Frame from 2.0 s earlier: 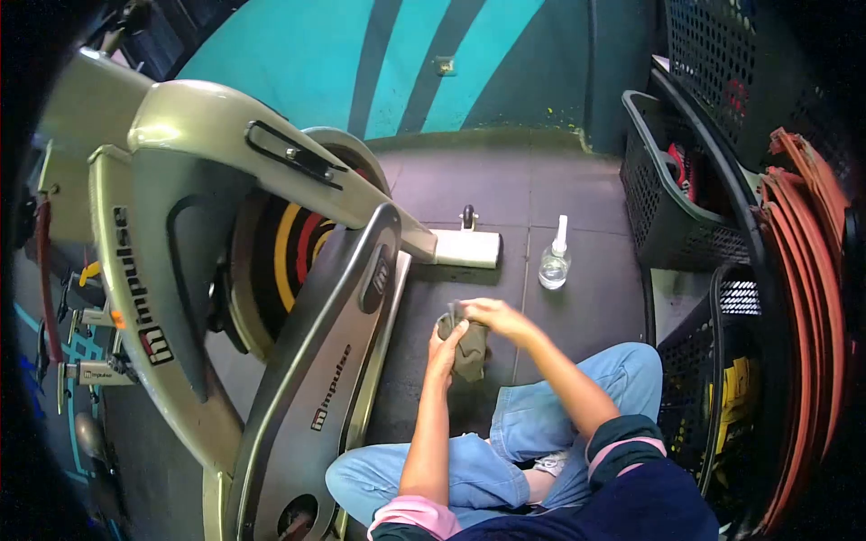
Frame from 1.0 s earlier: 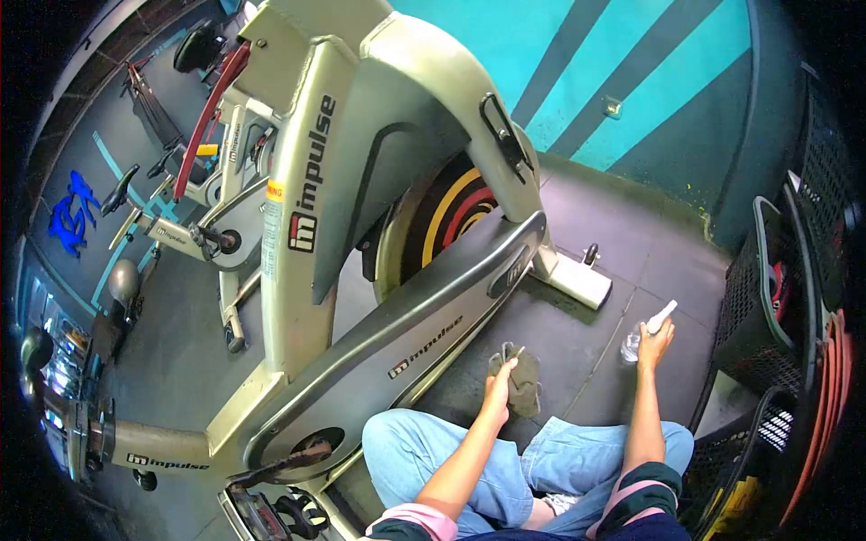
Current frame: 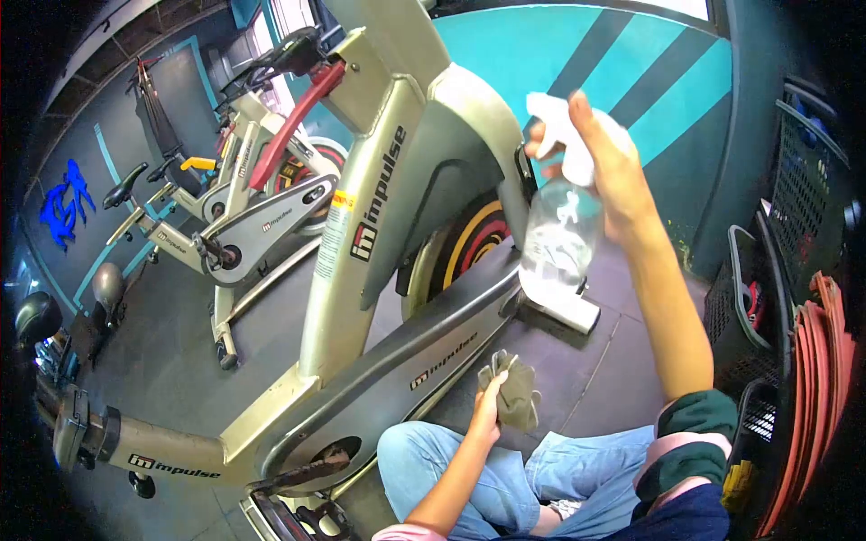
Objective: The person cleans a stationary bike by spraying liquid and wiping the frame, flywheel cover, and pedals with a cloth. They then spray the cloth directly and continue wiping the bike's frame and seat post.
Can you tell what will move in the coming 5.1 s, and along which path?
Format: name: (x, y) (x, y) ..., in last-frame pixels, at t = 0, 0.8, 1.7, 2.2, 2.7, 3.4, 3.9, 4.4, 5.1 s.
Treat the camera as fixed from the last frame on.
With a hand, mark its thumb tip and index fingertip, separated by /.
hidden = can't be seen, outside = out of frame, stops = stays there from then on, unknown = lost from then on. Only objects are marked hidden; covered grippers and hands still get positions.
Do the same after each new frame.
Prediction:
olive green cloth: (513, 392) (487, 400) (509, 402) (523, 418) (533, 414) (513, 334) (469, 166) (445, 174) (451, 104)
clear spray bottle with white nozzle: (562, 219) (559, 316) (591, 381) stops
left hand: (504, 374)/(509, 368) (470, 382)/(481, 379) (498, 383)/(506, 381) (524, 409)/(518, 401) (532, 404)/(515, 370) (440, 348)/(426, 325) (304, 273)/(285, 256) (325, 270)/(316, 259) (324, 276)/(311, 259)
right hand: (573, 95)/(542, 133) (543, 251)/(537, 253) (562, 399)/(569, 385) (545, 399)/(554, 392) (547, 396)/(558, 386) (551, 284)/(539, 264) (376, 159)/(396, 122) (357, 171)/(374, 118) (343, 51)/(348, 46)

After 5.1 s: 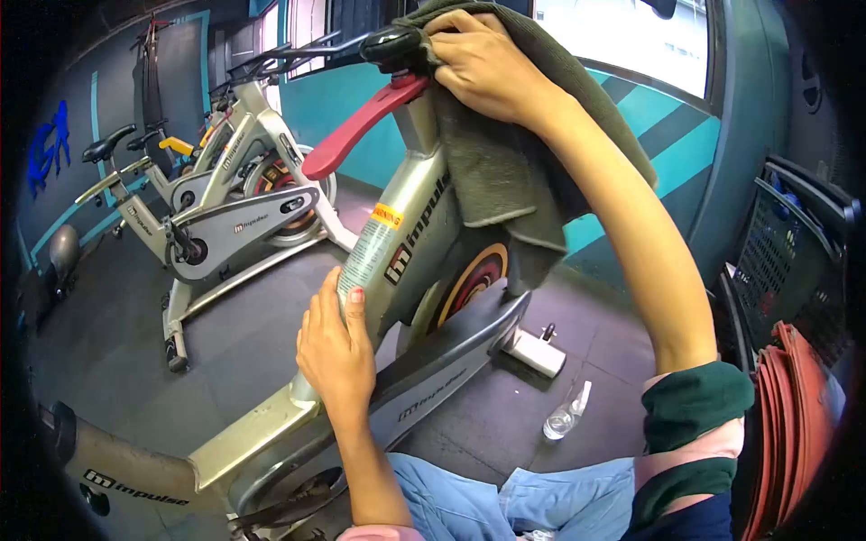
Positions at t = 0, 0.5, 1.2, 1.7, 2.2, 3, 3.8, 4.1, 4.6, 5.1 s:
olive green cloth: (521, 149) (480, 154) (434, 214) (402, 244) (401, 251) (425, 253) (459, 161) (459, 201) (474, 136) (456, 175)
right hand: (436, 64)/(436, 61) (440, 83)/(429, 55) (396, 134)/(385, 126) (374, 144)/(347, 133) (343, 140)/(339, 130) (425, 203)/(425, 165) (465, 51)/(482, 30) (491, 96)/(500, 99) (441, 22)/outside (472, 53)/(495, 38)

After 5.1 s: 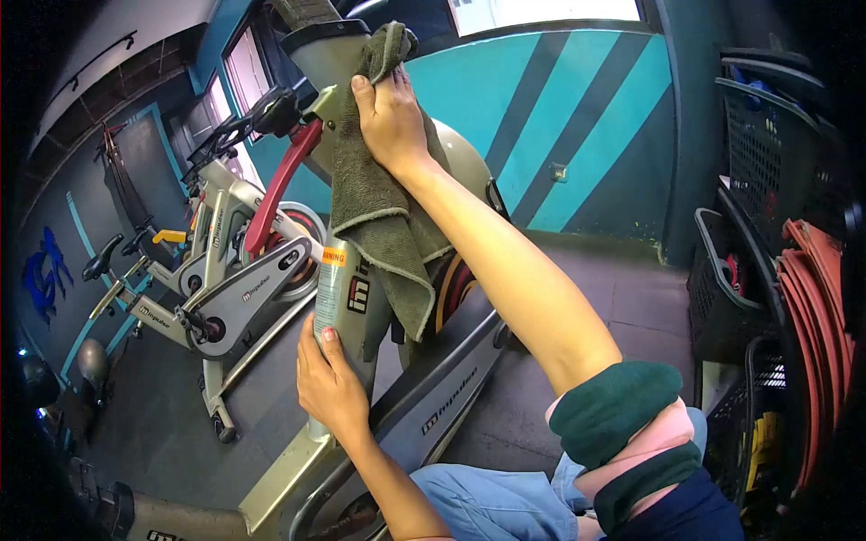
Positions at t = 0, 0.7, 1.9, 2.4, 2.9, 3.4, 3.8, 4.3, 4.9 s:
olive green cloth: (386, 196) (449, 208) (449, 262) (437, 339) (438, 276) (447, 345) (431, 258) (432, 357) (450, 262)
right hand: (352, 81)/(373, 55) (415, 104)/(417, 112) (413, 265)/(406, 244) (401, 348)/(391, 335) (403, 238)/(398, 221) (394, 371)/(388, 358) (403, 209)/(414, 192) (393, 350)/(387, 330) (433, 209)/(433, 191)

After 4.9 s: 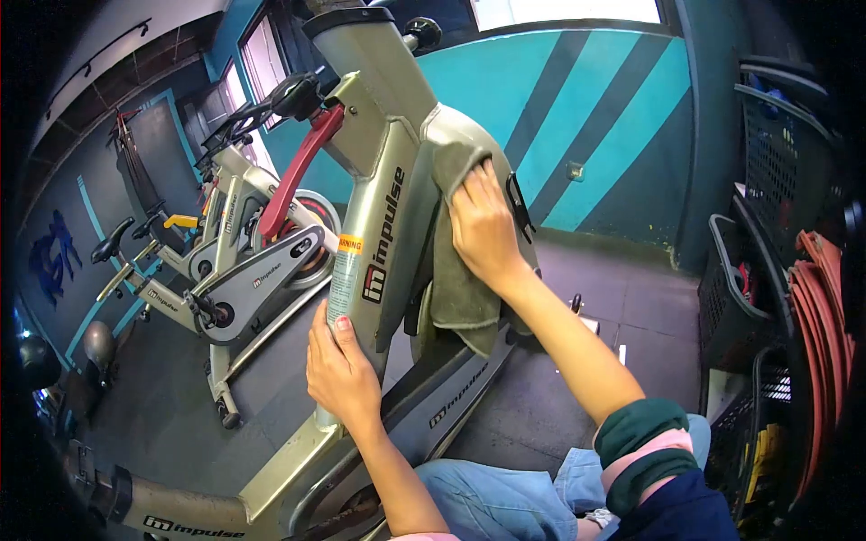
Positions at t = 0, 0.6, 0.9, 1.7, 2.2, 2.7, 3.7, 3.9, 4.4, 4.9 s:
olive green cloth: (468, 254) (445, 333) (450, 271) (433, 356) (435, 273) (472, 269) (466, 310) (459, 289) (460, 307) (466, 256)
right hand: (454, 200)/(453, 182) (411, 344)/(392, 322) (438, 228)/(429, 200) (384, 353)/(382, 326) (409, 194)/(421, 172) (467, 217)/(475, 188) (422, 292)/(429, 270) (429, 261)/(440, 239) (410, 297)/(422, 268) (443, 204)/(452, 180)

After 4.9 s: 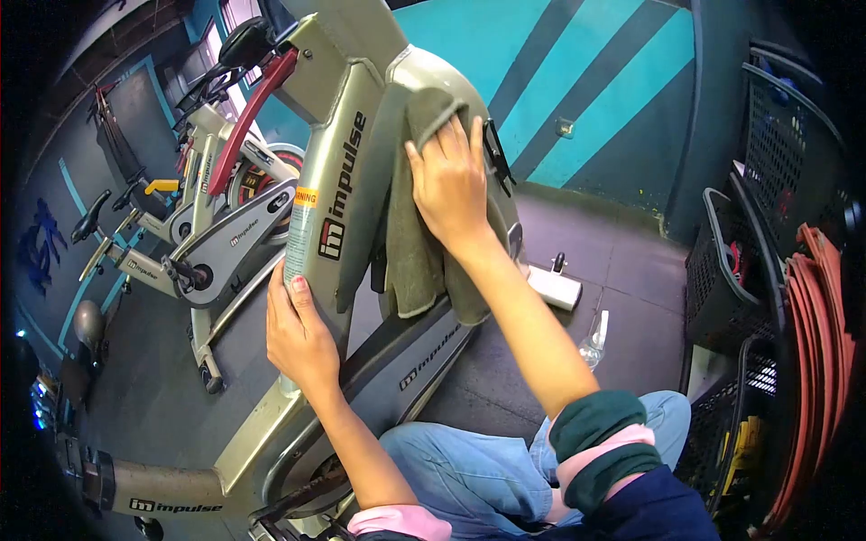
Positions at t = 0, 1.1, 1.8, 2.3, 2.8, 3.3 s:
olive green cloth: (433, 210) (453, 170) (387, 212) (349, 303) (345, 326) (363, 311)
left hand: (294, 278)/(281, 261) (294, 277)/(281, 262) (283, 297)/(265, 267) (223, 342)/(222, 307) (248, 403)/(234, 373) (293, 450)/(279, 423)
right hand: (409, 152)/(419, 126) (378, 101)/(393, 78) (336, 194)/(325, 166) (316, 313)/(285, 291) (308, 377)/(281, 356) (332, 308)/(307, 287)

